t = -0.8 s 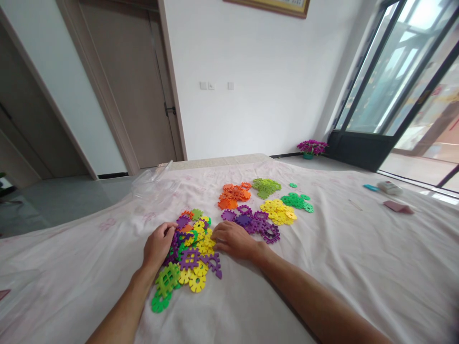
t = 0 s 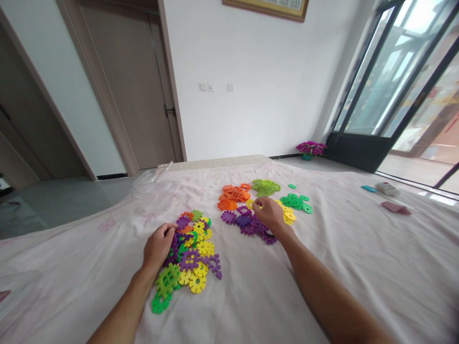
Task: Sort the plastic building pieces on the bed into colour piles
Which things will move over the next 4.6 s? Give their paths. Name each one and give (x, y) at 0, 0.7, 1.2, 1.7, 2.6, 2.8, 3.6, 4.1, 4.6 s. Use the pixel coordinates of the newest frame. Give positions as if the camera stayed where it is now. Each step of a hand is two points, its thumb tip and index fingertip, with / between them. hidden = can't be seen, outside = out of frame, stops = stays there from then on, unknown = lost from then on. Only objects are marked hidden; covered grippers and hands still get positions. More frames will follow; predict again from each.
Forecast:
right hand: (256, 204)/(256, 207) (233, 227)/(228, 228) (224, 238)/(219, 240) (223, 238)/(218, 240) stops

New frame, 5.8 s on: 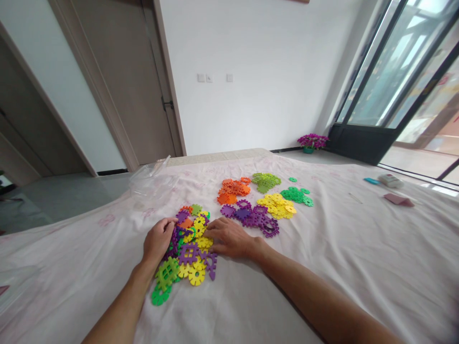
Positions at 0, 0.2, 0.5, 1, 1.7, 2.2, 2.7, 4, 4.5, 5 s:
yellow snowflake piece: (205, 244) (206, 244) (207, 239) (214, 222) (254, 194) hidden hidden hidden hidden hidden
right hand: (209, 251)/(203, 237) (209, 251)/(205, 242) (210, 241)/(207, 241) (218, 225)/(213, 223) (260, 189)/(257, 185) (257, 193)/(252, 192) (227, 225)/(220, 227) (221, 237)/(213, 237) (220, 235)/(214, 236) (222, 233)/(219, 237)

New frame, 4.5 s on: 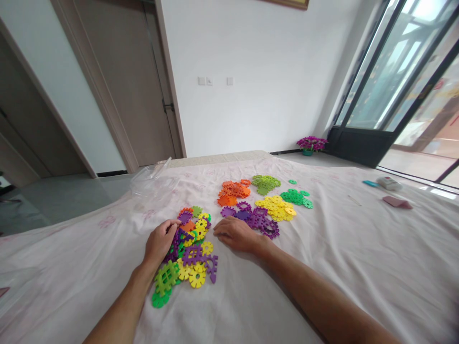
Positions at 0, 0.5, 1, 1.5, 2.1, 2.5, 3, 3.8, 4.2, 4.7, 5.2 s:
yellow snowflake piece: (201, 226) (201, 226) (201, 226) (204, 233) (254, 195) hidden hidden hidden hidden hidden hidden
purple plastic piece: hidden hidden hidden hidden (210, 227) (210, 227) (210, 227) (210, 227) (209, 230) (218, 214) (243, 204)
orange lattice piece: hidden hidden hidden hidden hidden hidden hidden hidden hidden (211, 219) (229, 219)
right hand: (220, 237)/(214, 238) (223, 235)/(220, 239) (211, 243)/(201, 226) (209, 237)/(205, 235) (260, 193)/(255, 189) (223, 222)/(219, 215) (212, 233)/(208, 231) (232, 213)/(228, 209) (210, 240)/(209, 237) (224, 220)/(223, 221) (243, 206)/(243, 205)

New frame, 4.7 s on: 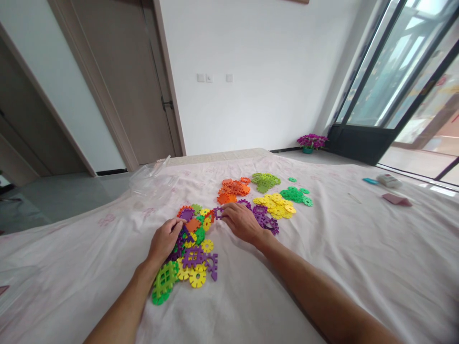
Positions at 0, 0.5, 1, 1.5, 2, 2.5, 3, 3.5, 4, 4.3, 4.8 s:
purple plastic piece: (218, 211) (242, 202) hidden hidden hidden hidden hidden hidden hidden hidden hidden
orange lattice piece: (211, 217) (228, 216) (225, 217) (230, 202) (219, 199) stops
small yellow gear piece: (207, 225) (207, 225) (207, 225) (207, 225) (207, 225) (207, 225) (207, 225) (208, 226) (231, 210) (240, 205) (239, 205)
right hand: (224, 218)/(223, 218) (243, 203)/(243, 203) (228, 222)/(221, 213) (230, 210)/(230, 198) (239, 207)/(231, 203) (229, 213)/(227, 209) (224, 216)/(226, 218) (212, 231)/(215, 229) (233, 209)/(230, 207) (243, 204)/(240, 202) (226, 220)/(220, 215)

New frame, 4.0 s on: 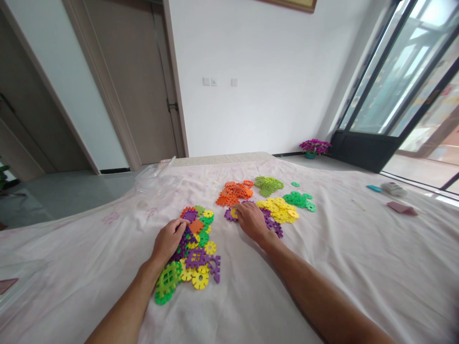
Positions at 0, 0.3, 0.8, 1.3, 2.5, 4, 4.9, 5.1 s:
small yellow gear piece: (235, 213) (243, 209) stops
right hand: (236, 212)/(233, 210) (246, 207)/(243, 205) (229, 222)/(223, 218) (225, 227)/(221, 227) (225, 226)/(222, 227) (225, 226)/(222, 226) (228, 224)/(225, 223) (229, 222)/(226, 222)

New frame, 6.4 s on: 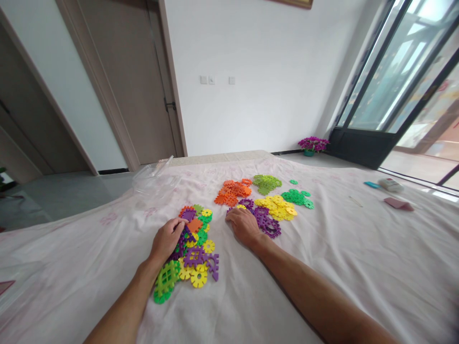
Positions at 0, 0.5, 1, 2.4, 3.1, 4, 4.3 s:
right hand: (230, 221)/(227, 223) (229, 221)/(227, 222) (228, 221)/(226, 222) (229, 222)/(227, 224) (229, 221)/(228, 222) (232, 212)/(227, 209) (231, 212)/(227, 210)

